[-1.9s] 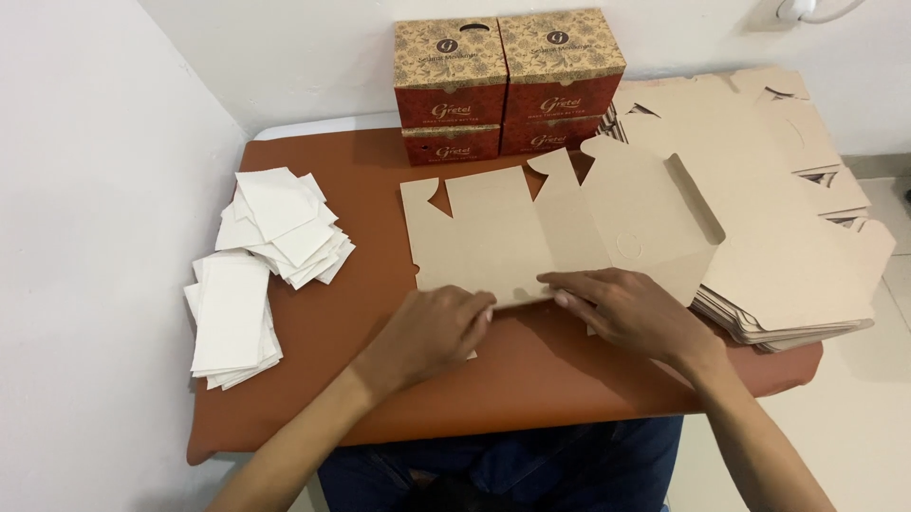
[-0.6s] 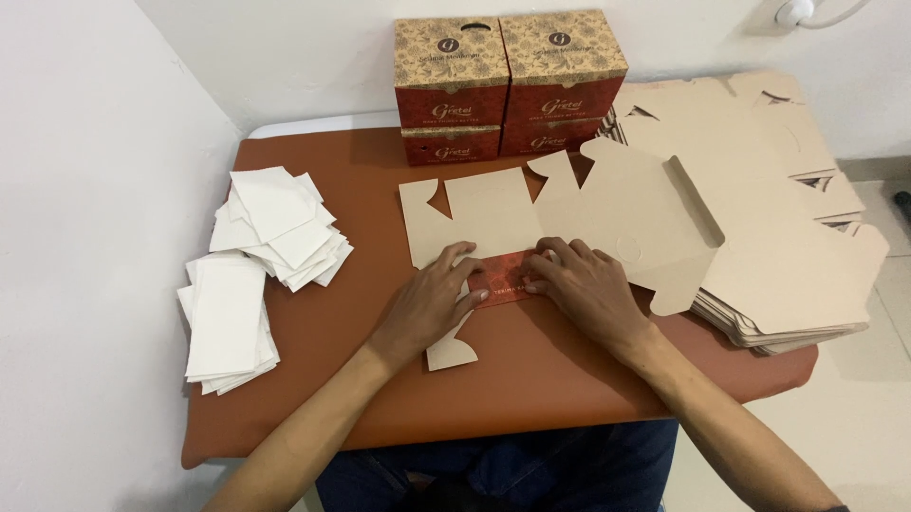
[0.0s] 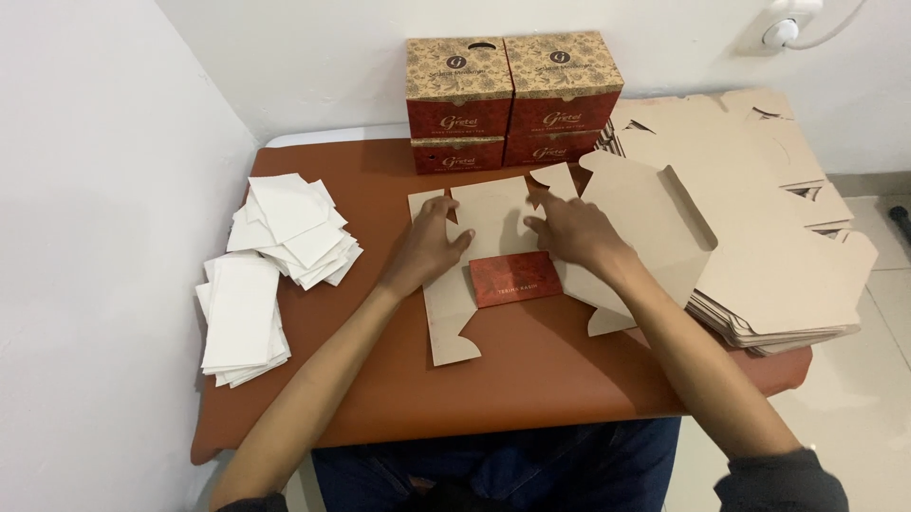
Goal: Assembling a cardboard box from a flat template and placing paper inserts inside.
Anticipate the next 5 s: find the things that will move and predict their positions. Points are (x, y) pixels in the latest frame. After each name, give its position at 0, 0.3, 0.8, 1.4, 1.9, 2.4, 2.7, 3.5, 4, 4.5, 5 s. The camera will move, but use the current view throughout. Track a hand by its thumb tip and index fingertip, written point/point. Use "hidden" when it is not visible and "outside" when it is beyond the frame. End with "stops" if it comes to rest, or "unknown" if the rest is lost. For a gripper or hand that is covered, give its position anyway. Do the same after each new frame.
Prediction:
red and tan folding cardboard box: (530, 247) (528, 246) (528, 243) (520, 245) (520, 249) (520, 252) (517, 246) (515, 237) (513, 238) (521, 234) (524, 232)
left hand: (468, 239)/(456, 207) (468, 220)/(447, 188) (454, 206)/(454, 195) (446, 211)/(457, 207) (441, 234)/(459, 236) (454, 241)/(467, 228) (474, 242)/(471, 198) (402, 266)/(421, 237) (422, 321)/(427, 313) (463, 275)/(462, 273) (462, 271)/(462, 272)
right hand: (536, 221)/(536, 201) (526, 230)/(532, 187) (528, 221)/(533, 201) (539, 223)/(523, 200) (550, 224)/(521, 221) (542, 226)/(518, 224) (552, 227)/(514, 198) (522, 277)/(513, 266) (530, 276)/(517, 270) stops

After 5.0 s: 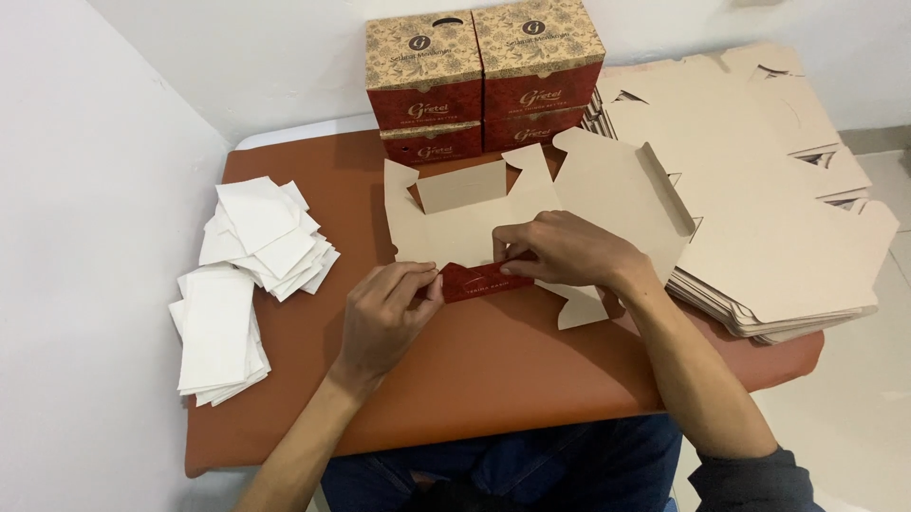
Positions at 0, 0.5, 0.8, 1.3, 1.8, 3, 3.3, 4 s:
red and tan folding cardboard box: (501, 228) (497, 230) (498, 228) (490, 227) (497, 227) (493, 227) (494, 226) (484, 221)
left hand: (436, 275)/(435, 277) (462, 281)/(465, 278) (475, 279)/(481, 266) (477, 286)/(481, 274) stops
right hand: (512, 271)/(503, 266) (508, 276)/(510, 272) (512, 274)/(509, 274) (623, 304)/(531, 266) (579, 276)/(566, 261) (548, 275)/(538, 264) (534, 267)/(523, 260) (531, 251)/(528, 273)

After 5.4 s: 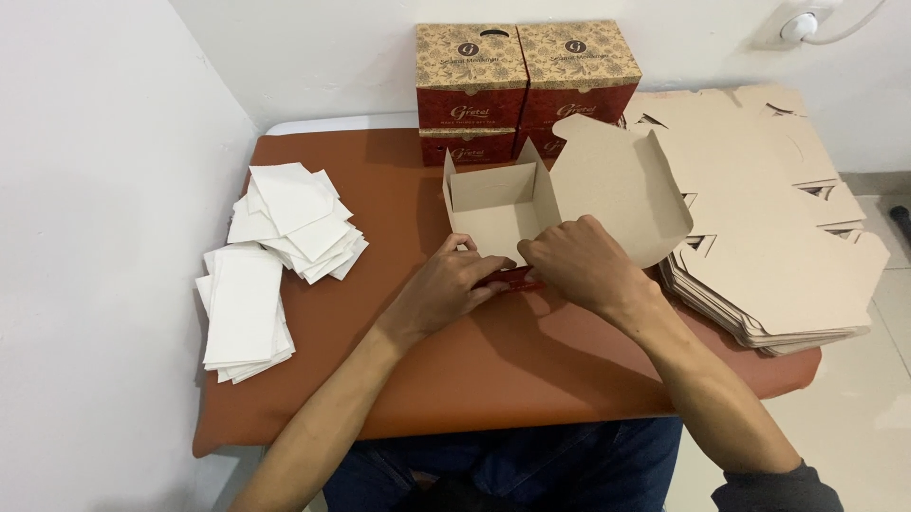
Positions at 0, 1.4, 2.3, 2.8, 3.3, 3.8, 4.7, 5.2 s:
red and tan folding cardboard box: (512, 223) (518, 244) (514, 286) (499, 262) (498, 232) (500, 221) (505, 225) (506, 225)
left hand: (504, 284)/(510, 265) (470, 244)/(478, 238) (465, 288)/(483, 275) (498, 308)/(499, 301) (501, 264)/(510, 258) (501, 264)/(518, 250) (496, 272)/(534, 215) (495, 272)/(532, 212)
right hand: (539, 265)/(549, 264) (520, 294)/(533, 302) (564, 243)/(536, 243) (528, 205)/(506, 217) (576, 202)/(529, 227) (551, 275)/(565, 266) (562, 258)/(588, 267) (548, 268)/(565, 263)

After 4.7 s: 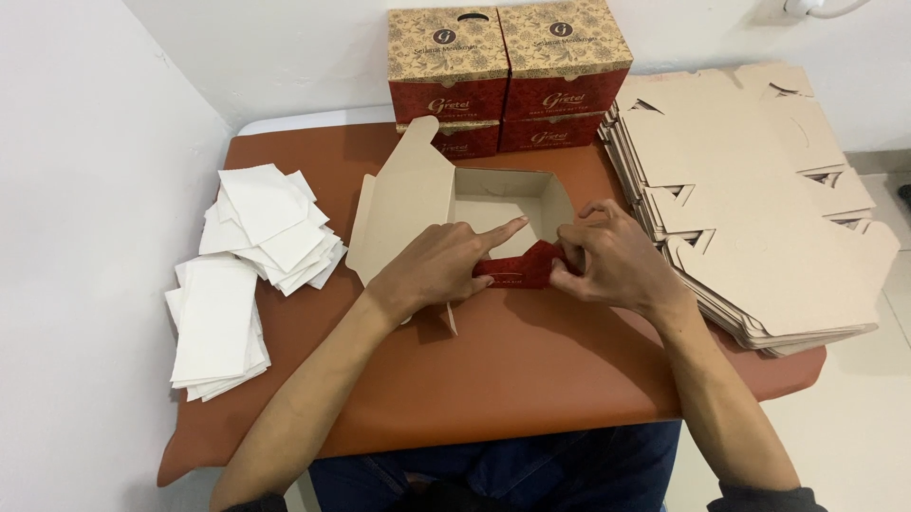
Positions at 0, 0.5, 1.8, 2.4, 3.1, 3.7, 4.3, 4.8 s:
left hand: (478, 279)/(518, 216) (477, 278)/(515, 214) (489, 282)/(511, 214) (469, 275)/(496, 231) (467, 308)/(470, 299) (469, 264)/(467, 261) (479, 273)/(485, 247) (493, 268)/(496, 259)
right hand: (549, 261)/(576, 271) (534, 272)/(551, 268) (522, 263)/(523, 251) (514, 269)/(521, 257) stops

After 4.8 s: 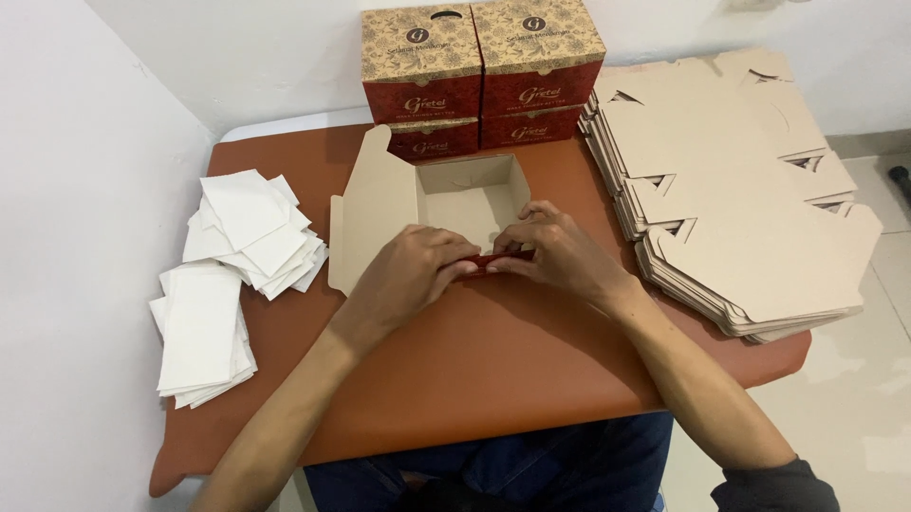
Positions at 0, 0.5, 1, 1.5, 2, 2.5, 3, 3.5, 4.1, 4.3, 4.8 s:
red and tan folding cardboard box: (458, 213) (461, 215) (465, 217) (487, 254) (482, 256) (491, 254) stops
folded white paper napkin: (245, 206) (245, 206) (245, 206) (245, 206) (245, 206) (242, 208) (219, 202) (387, 213) (472, 248) (482, 245) (480, 254)
left hand: (475, 265)/(478, 256) (460, 266)/(462, 258) (467, 268)/(473, 259) (436, 291)/(444, 305) (391, 261)/(425, 261) (272, 238)/(256, 211) (246, 212)/(250, 208) (336, 209)/(342, 196) (436, 255)/(422, 244) (445, 254)/(427, 242) (433, 250)/(401, 219)
right hand: (499, 268)/(501, 255) (501, 266)/(503, 254) (493, 270)/(500, 256) (523, 215)/(520, 219) (519, 239)/(525, 239) (439, 191)/(442, 187) (326, 207)/(298, 164) (441, 188)/(437, 163) (503, 213)/(504, 202) (514, 210)/(514, 200) (524, 229)/(522, 203)

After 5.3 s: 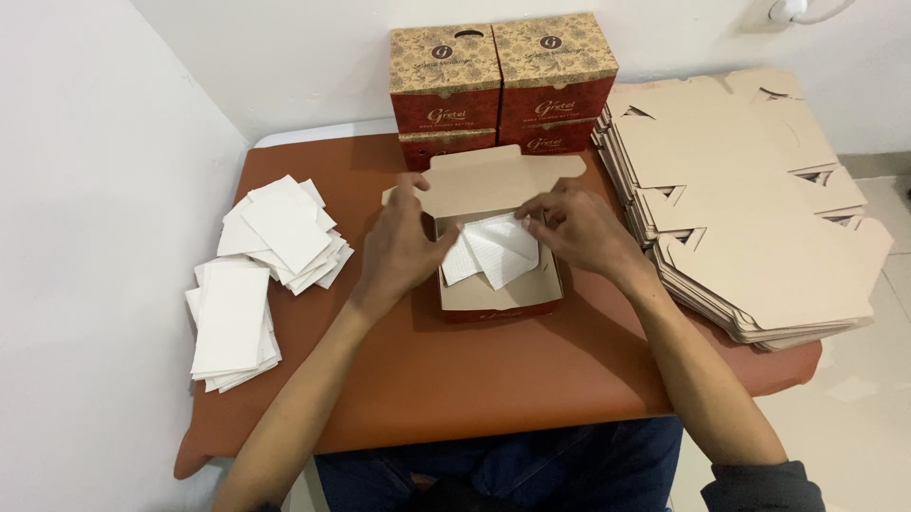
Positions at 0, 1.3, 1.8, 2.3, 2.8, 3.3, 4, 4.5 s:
red and tan folding cardboard box: (497, 253) (473, 234) (487, 226) (494, 234) stops
folded white paper napkin: (491, 250) (474, 234) (474, 234) (474, 234) (474, 234) hidden hidden hidden
left hand: (456, 230)/(426, 188) (415, 206)/(413, 167) (415, 206)/(415, 168) (430, 236)/(433, 191) (432, 243)/(433, 198) (444, 258)/(439, 212) (449, 269)/(469, 232) (453, 273)/(472, 235)
right hand: (530, 226)/(519, 211) (567, 202)/(560, 115) (554, 195)/(540, 159) (544, 224)/(525, 168) (543, 233)/(527, 171) (546, 258)/(525, 180) (532, 270)/(515, 189) (527, 276)/(508, 189)

